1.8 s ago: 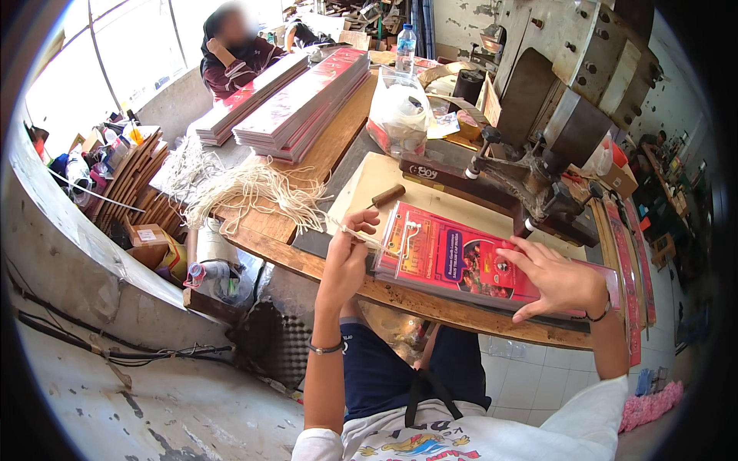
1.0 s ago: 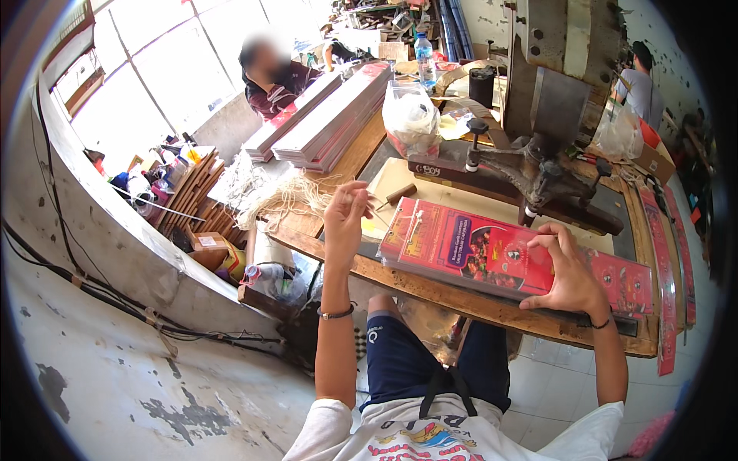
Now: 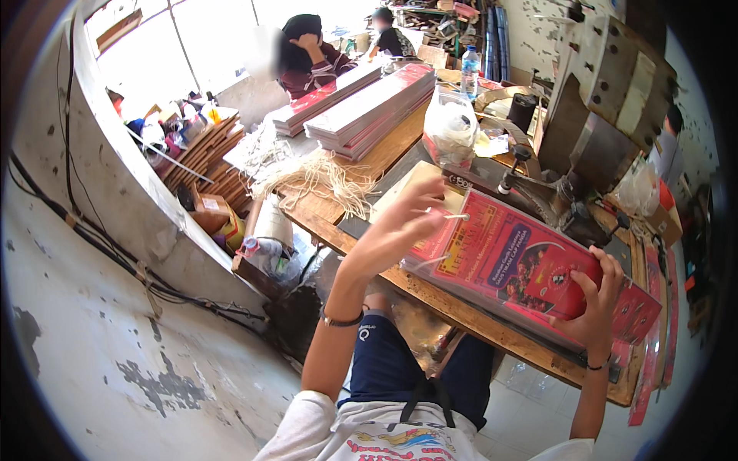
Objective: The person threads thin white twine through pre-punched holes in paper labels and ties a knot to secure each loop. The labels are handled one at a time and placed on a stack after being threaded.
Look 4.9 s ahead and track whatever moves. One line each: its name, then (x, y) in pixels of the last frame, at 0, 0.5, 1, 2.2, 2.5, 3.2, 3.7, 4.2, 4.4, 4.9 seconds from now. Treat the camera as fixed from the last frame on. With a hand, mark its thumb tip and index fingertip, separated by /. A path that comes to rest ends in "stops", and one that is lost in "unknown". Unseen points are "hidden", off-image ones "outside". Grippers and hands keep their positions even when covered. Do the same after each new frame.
long red printed label with twine loop: (550, 274) (555, 275) (610, 251) hidden hidden (663, 287) stops
long red printed label: hidden (525, 300) (525, 300) (525, 300) (525, 300) (525, 300) (522, 293) (503, 272) (505, 270) (515, 275)
left hand: (438, 212)/(442, 188) (418, 200)/(434, 217) (444, 191)/(456, 205) (498, 251)/(502, 240) (382, 192)/(386, 191) (396, 199)/(395, 198) (415, 239)/(419, 214) (409, 219)/(416, 216) (398, 209)/(397, 217) (373, 196)/(367, 188)
right hand: (555, 311)/(575, 272) (559, 313)/(583, 271) (607, 307)/(624, 260) unknown

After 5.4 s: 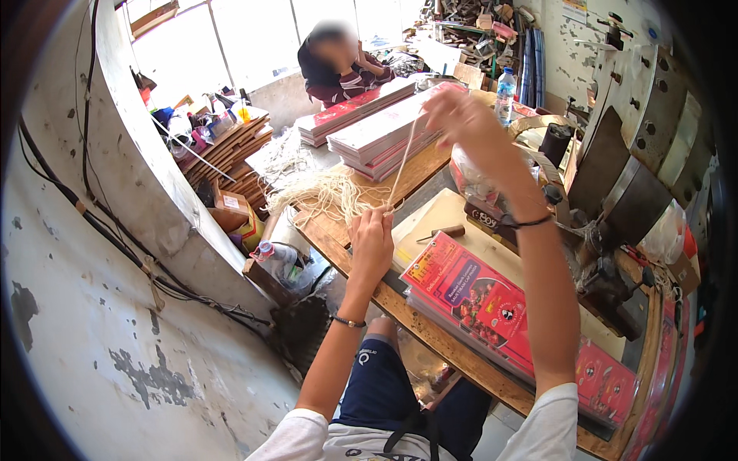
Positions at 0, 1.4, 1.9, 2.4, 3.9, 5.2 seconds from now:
long red printed label: (530, 328) (499, 337) (504, 340) (507, 332) (512, 331) (504, 331)
piece of white twine: (404, 161) (424, 281) (429, 270) (424, 275) (452, 222) (426, 266)
left hand: (390, 216)/(385, 206) (376, 277)/(400, 268) (400, 270)/(402, 279) (405, 287)/(406, 269) (364, 242)/(369, 241) (381, 303)/(381, 286)
right hand: (431, 113)/(430, 121) (426, 282)/(423, 273) (416, 269)/(417, 262) (416, 276)/(417, 267) (472, 222)/(454, 216) (429, 302)/(430, 293)

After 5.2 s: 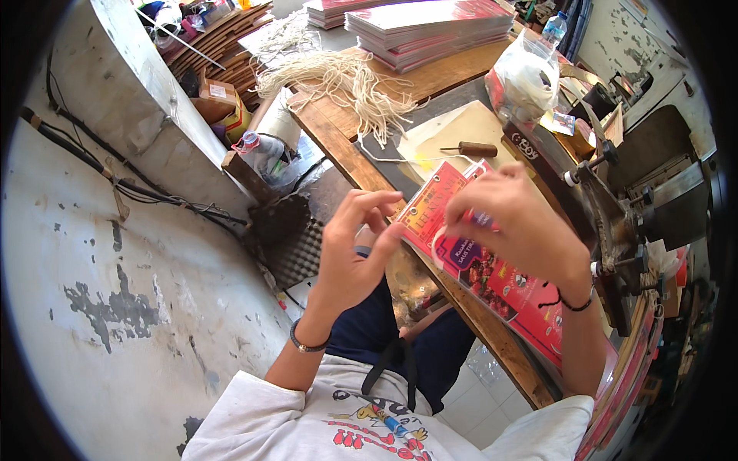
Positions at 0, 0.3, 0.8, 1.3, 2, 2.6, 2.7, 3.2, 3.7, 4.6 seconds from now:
long red printed label: (517, 282) (518, 279) (519, 274) (518, 276) (513, 274) (522, 279) (523, 281) (524, 286) (529, 283) (533, 289)
piece of white twine: (464, 184) (475, 167) (475, 161) (474, 163) (470, 158) (471, 158) (472, 159) (474, 161) (473, 160) (478, 164)
left hand: (394, 220)/(397, 197) (406, 215)/(411, 191) (406, 201)/(405, 200) (408, 201)/(411, 202) (401, 217)/(415, 209) (386, 216)/(420, 213) (387, 218)/(420, 212) (406, 224)/(422, 216) (400, 220)/(423, 210) (409, 215)/(424, 212)
right hand: (458, 232)/(461, 221) (431, 207)/(426, 193) (426, 213)/(425, 199) (426, 208)/(427, 197) (430, 211)/(436, 206) (426, 210)/(432, 204) (425, 212)/(431, 205) (423, 222)/(429, 208) (432, 225)/(421, 203) (425, 222)/(425, 205)

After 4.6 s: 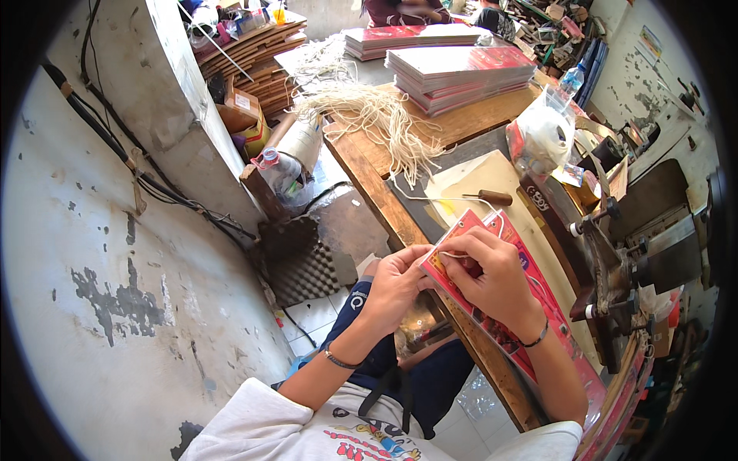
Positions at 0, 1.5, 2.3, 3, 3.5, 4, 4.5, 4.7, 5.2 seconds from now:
long red printed label: (533, 325) (532, 332) (537, 329) (523, 304) (525, 308) stops
piece of white twine: (496, 212) (476, 215) (483, 242) (483, 245) (483, 245) (472, 246) stops
left hand: (429, 253)/(442, 251) (433, 225)/(433, 217) (455, 193)/(458, 190) (456, 205)/(459, 188) (450, 222)/(457, 210) (450, 229)/(456, 222) (450, 232)/(464, 216) (448, 235)/(461, 217) (456, 225)/(463, 216)
right hand: (445, 260)/(446, 246) (475, 216)/(473, 199) (486, 215)/(489, 209) (491, 220)/(495, 204) (487, 219)/(489, 203) (481, 226)/(478, 213) (482, 235)/(477, 217) stops

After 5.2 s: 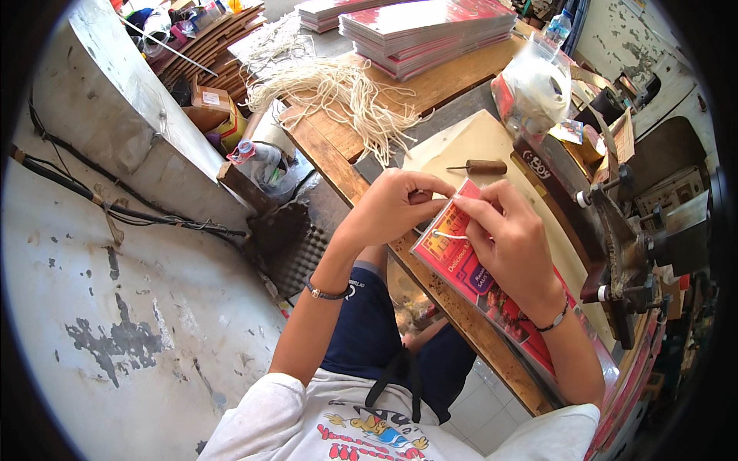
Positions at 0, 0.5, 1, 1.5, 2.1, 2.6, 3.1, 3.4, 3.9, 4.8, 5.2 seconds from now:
long red printed label: (530, 300) (530, 304) (547, 325) (535, 319) stops
piece of white twine: (461, 234) (419, 191) (440, 206) (440, 203) (428, 213) (425, 219) (423, 218) (420, 213) (413, 229) (449, 224) (443, 222)
left hand: (441, 207)/(449, 195) (387, 147)/(388, 156) (415, 131)/(413, 141) (414, 165)/(425, 152) (416, 163)/(422, 158) (416, 165)/(424, 161) (416, 164)/(425, 166) (416, 163)/(424, 168) (416, 170)/(418, 175) (442, 195)/(450, 201) (440, 179)/(442, 176)
right hand: (473, 220)/(463, 201) (464, 211)/(473, 172) (465, 251)/(472, 191) (449, 167)/(447, 154) (444, 173)/(450, 174) (436, 185)/(439, 176) (443, 176)/(438, 168) (439, 178)/(437, 165) (444, 185)/(439, 181) (472, 157)/(472, 156) (460, 170)/(456, 165)

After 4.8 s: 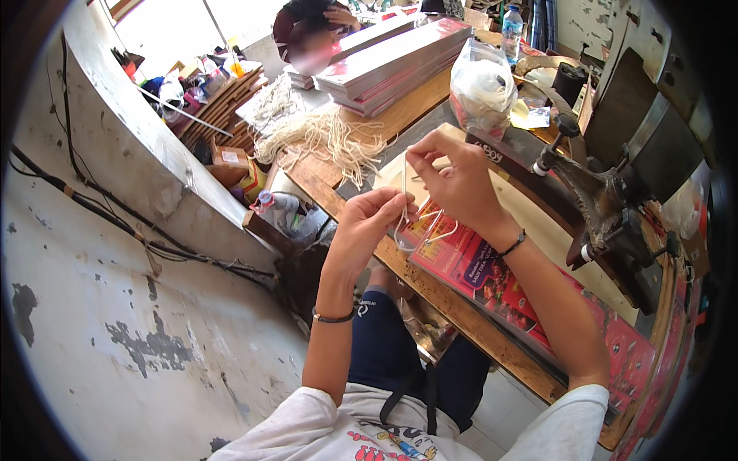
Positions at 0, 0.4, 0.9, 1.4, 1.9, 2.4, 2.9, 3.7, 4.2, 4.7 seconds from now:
left hand: (397, 194)/(409, 199) (401, 185)/(406, 183) (395, 176)/(395, 177) (394, 181)/(397, 183) (389, 178)/(398, 178) (391, 179)/(407, 174) (396, 180)/(408, 176) (403, 187)/(395, 165) (389, 183)/(394, 183) (385, 186)/(390, 185)
right hand: (413, 158)/(414, 157) (411, 172)/(410, 170) (408, 182)/(406, 176) (403, 187)/(406, 178) (403, 183)/(400, 171) (412, 156)/(410, 148) (411, 162)/(408, 155) (412, 180)/(408, 178) (405, 186)/(406, 179) (401, 189)/(396, 181)

